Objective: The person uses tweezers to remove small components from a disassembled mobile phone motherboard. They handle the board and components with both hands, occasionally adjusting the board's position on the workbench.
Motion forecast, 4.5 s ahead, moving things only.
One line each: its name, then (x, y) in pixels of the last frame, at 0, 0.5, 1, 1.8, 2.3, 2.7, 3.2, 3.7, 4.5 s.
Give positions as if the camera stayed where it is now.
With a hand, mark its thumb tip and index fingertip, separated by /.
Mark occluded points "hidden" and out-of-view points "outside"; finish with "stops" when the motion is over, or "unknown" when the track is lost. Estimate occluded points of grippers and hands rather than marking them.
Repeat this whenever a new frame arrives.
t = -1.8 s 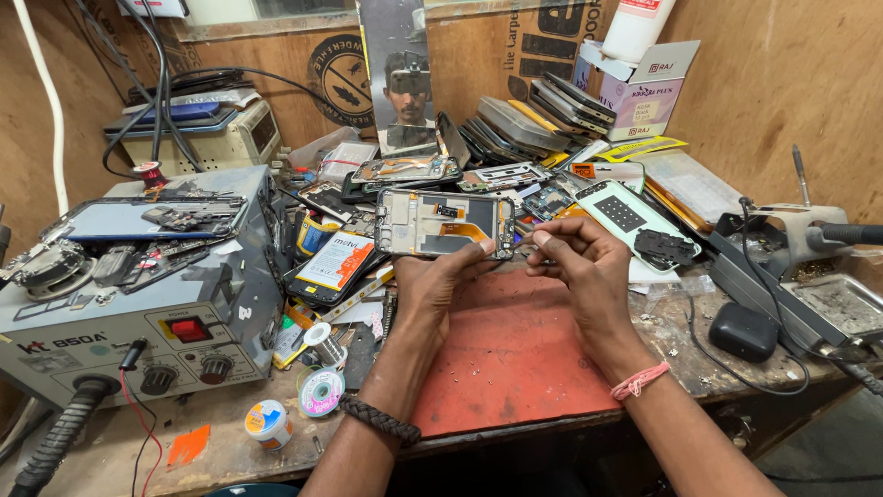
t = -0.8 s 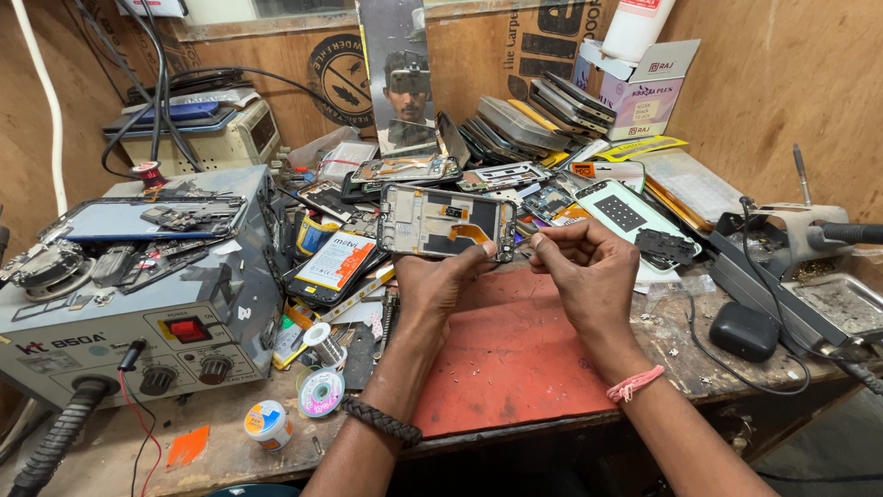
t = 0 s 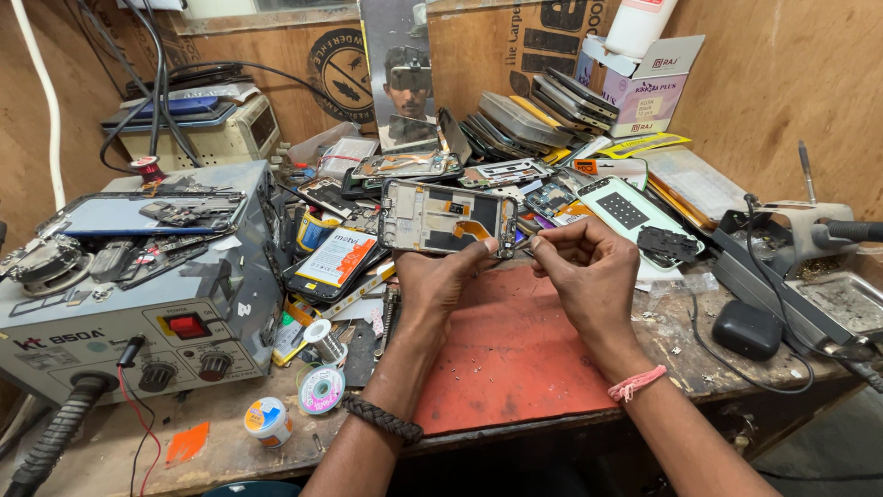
left hand: (494, 244)/(470, 224) (489, 243)/(467, 227) (484, 241)/(468, 226) (484, 253)/(464, 231) (477, 251)/(471, 244) (479, 251)/(461, 233) (481, 247)/(463, 228) stops
right hand: (538, 239)/(541, 239) (537, 238)/(539, 237) (532, 241)/(537, 239) (519, 246)/(527, 239) (519, 251)/(523, 246) (527, 244)/(525, 238) (535, 239)/(529, 237) (538, 235)/(537, 232) (536, 233)/(537, 226)

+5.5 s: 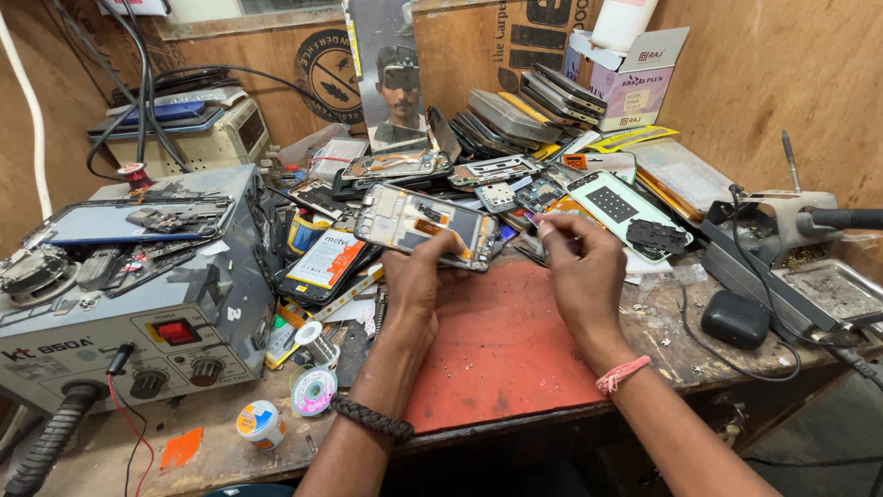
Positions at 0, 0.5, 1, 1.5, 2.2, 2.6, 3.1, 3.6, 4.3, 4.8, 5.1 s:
black tweezers: (530, 250) (530, 250) (530, 250) (530, 250) (540, 234) (534, 239) (504, 257) (509, 249) (499, 252) (505, 259) (507, 257)
small thin metal blade: (533, 228) (495, 295) stops
left hand: (454, 243)/(449, 231) (434, 232)/(429, 233) (435, 233)/(432, 234) (451, 238)/(447, 244) (452, 251)/(451, 252) (452, 255)/(446, 251) (435, 255)/(449, 249) (431, 251)/(428, 261) (417, 244)/(418, 258) (429, 249)/(427, 265) (431, 251)/(438, 253)
right hand: (543, 224)/(536, 217) (553, 244)/(534, 230) (550, 262)/(558, 255) (547, 268)/(550, 251) (563, 221)/(556, 217) (552, 223)/(546, 221) (525, 240)/(524, 240) (526, 237)/(530, 230) (520, 241)/(520, 235) (524, 247)/(521, 244) (526, 249)/(522, 244)

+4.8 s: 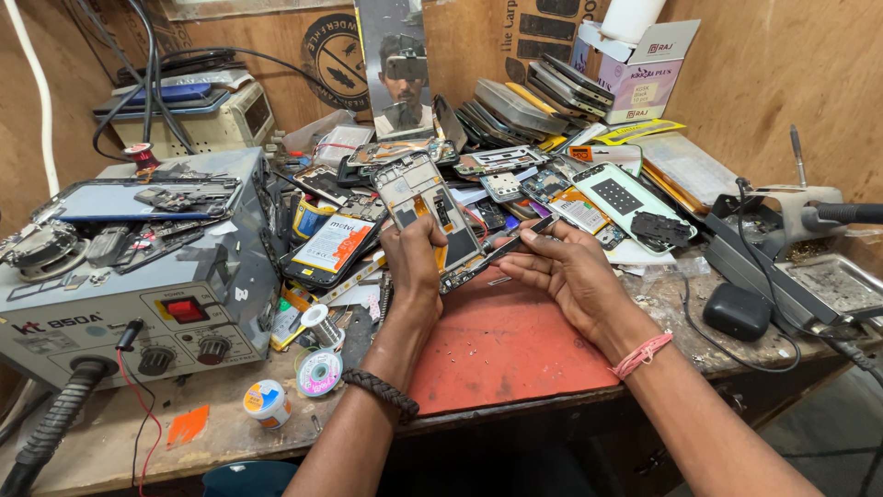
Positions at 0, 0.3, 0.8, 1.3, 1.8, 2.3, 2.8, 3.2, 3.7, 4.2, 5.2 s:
black tweezers: (510, 244) (513, 243) (515, 239) (526, 239) (524, 238) (526, 237) (526, 239) (523, 240) (525, 237) (525, 237) (554, 232)
left hand: (435, 233)/(432, 249) (437, 235)/(444, 238) (436, 234)/(457, 216) (440, 232)/(452, 232) (440, 227)/(444, 247) (441, 231)/(451, 231) (442, 231)/(462, 222) (443, 231)/(458, 227) (445, 232)/(459, 232) (448, 231)/(451, 249) (443, 228)/(467, 199)
right hand: (530, 233)/(526, 230) (532, 235)/(527, 230) (537, 224)/(548, 232) (509, 245)/(506, 243) (505, 250)/(500, 245) (509, 246)/(506, 240) (512, 244)/(505, 243) (514, 243)/(507, 241) (513, 245)/(506, 240) (509, 250)/(504, 245) (556, 216)/(540, 231)

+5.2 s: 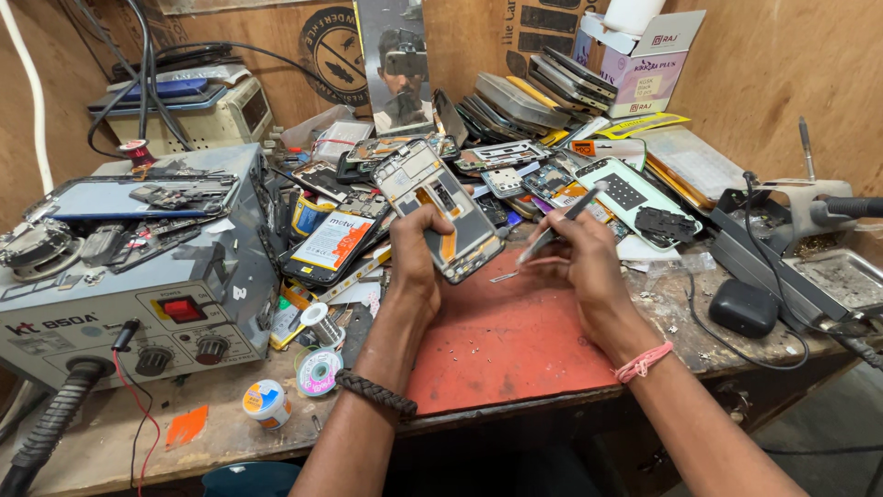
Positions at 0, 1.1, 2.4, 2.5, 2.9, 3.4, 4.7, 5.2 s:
disassembled phone frame with orange flex cable: (439, 211) (453, 209) (479, 200) (479, 200) (479, 197) (476, 195) (426, 189) (408, 190)
black tweezers: (556, 228) (551, 251) hidden hidden (559, 272) (563, 260) (574, 211) (538, 232)
left hand: (444, 224)/(468, 194) (463, 226)/(483, 182) (502, 215)/(493, 161) (503, 215)/(494, 161) (504, 212)/(497, 163) (523, 230)/(508, 181) (473, 201)/(458, 189) (460, 198)/(444, 190)
right hand: (558, 211)/(542, 227) (542, 211)/(544, 254) (552, 265)/(514, 215) (550, 264)/(514, 215) (545, 258)/(514, 215) (544, 249)/(519, 221) (585, 209)/(561, 203) (526, 234)/(520, 217)

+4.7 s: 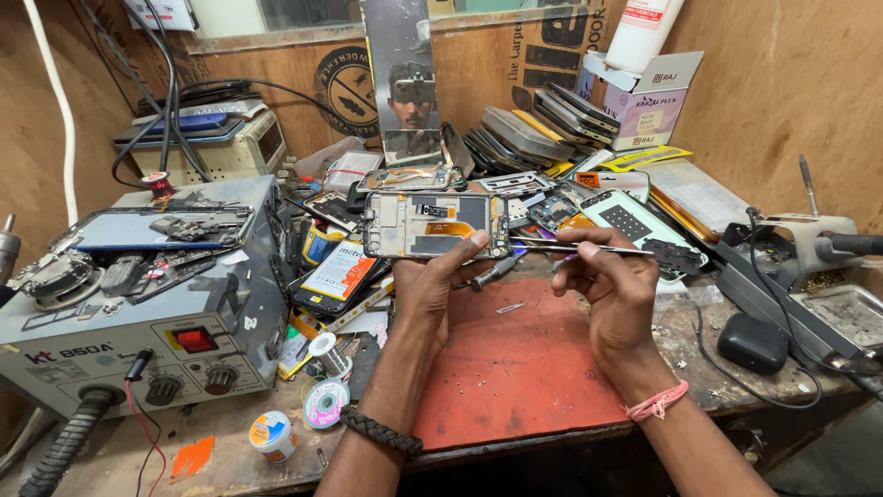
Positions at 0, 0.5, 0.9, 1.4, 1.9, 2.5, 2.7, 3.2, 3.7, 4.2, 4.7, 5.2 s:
disassembled phone frame with orange flex cable: (435, 225) (417, 225) (433, 226) (458, 226) (455, 228) (453, 226) (449, 227) (439, 232) (430, 231) (421, 233) (425, 232) (436, 224)
black tweezers: (579, 247) (544, 268) (535, 275) (537, 286) (528, 300) (525, 294) (526, 296) (549, 263) (544, 264) (541, 273) (539, 275) (549, 273)
left hand: (480, 237)/(465, 224) (467, 234)/(451, 225) (469, 238)/(461, 234) (476, 236)/(479, 227) (479, 237)/(489, 235) (474, 234)/(489, 235) (471, 232)/(482, 226) (477, 235)/(464, 222) (477, 240)/(461, 226) (464, 244)/(456, 236) (472, 249)/(466, 245) (481, 237)/(473, 229)
right hand: (590, 246)/(566, 240) (532, 270)/(526, 253) (518, 272)/(529, 276) (525, 272)/(525, 275) (511, 271)/(519, 275) (512, 265)/(521, 267) (511, 270)/(524, 274) (526, 256)/(534, 253) (527, 261)/(532, 257) (519, 270)/(525, 259) stops

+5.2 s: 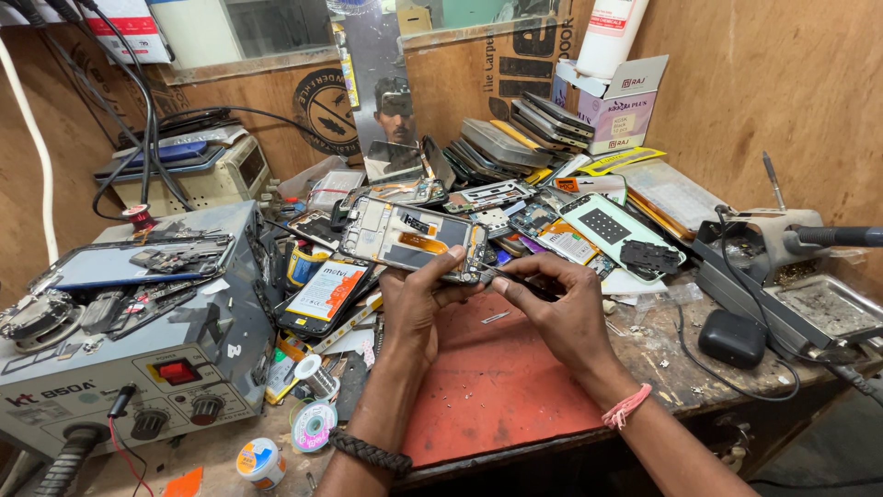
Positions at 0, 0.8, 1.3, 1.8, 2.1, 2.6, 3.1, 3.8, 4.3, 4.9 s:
disassembled phone frame with orange flex cable: (413, 240) (414, 241) (408, 245) (409, 245) (426, 243) (431, 248) (429, 252) (422, 271) (418, 287) (449, 267)
black tweezers: (527, 282) (528, 280) (521, 280) (518, 301) (513, 300) (513, 295) (502, 300) (522, 305) (525, 304) (534, 307)
left hand: (457, 250)/(451, 242) (455, 252)/(453, 245) (448, 252)/(448, 247) (443, 251)/(440, 246) (461, 256)/(461, 252) (463, 265)/(462, 257) (455, 264)/(462, 263) (403, 248)/(410, 248) (399, 258)/(383, 243) (430, 245)/(413, 224)
right hand: (499, 285)/(501, 275) (499, 287)/(499, 273) (495, 283)/(496, 274) (505, 288)/(511, 261) (481, 297)/(489, 247) (494, 283)/(500, 274) (503, 270)/(497, 271) (544, 253)/(541, 257) (547, 252)/(543, 256) (572, 243)/(568, 249)

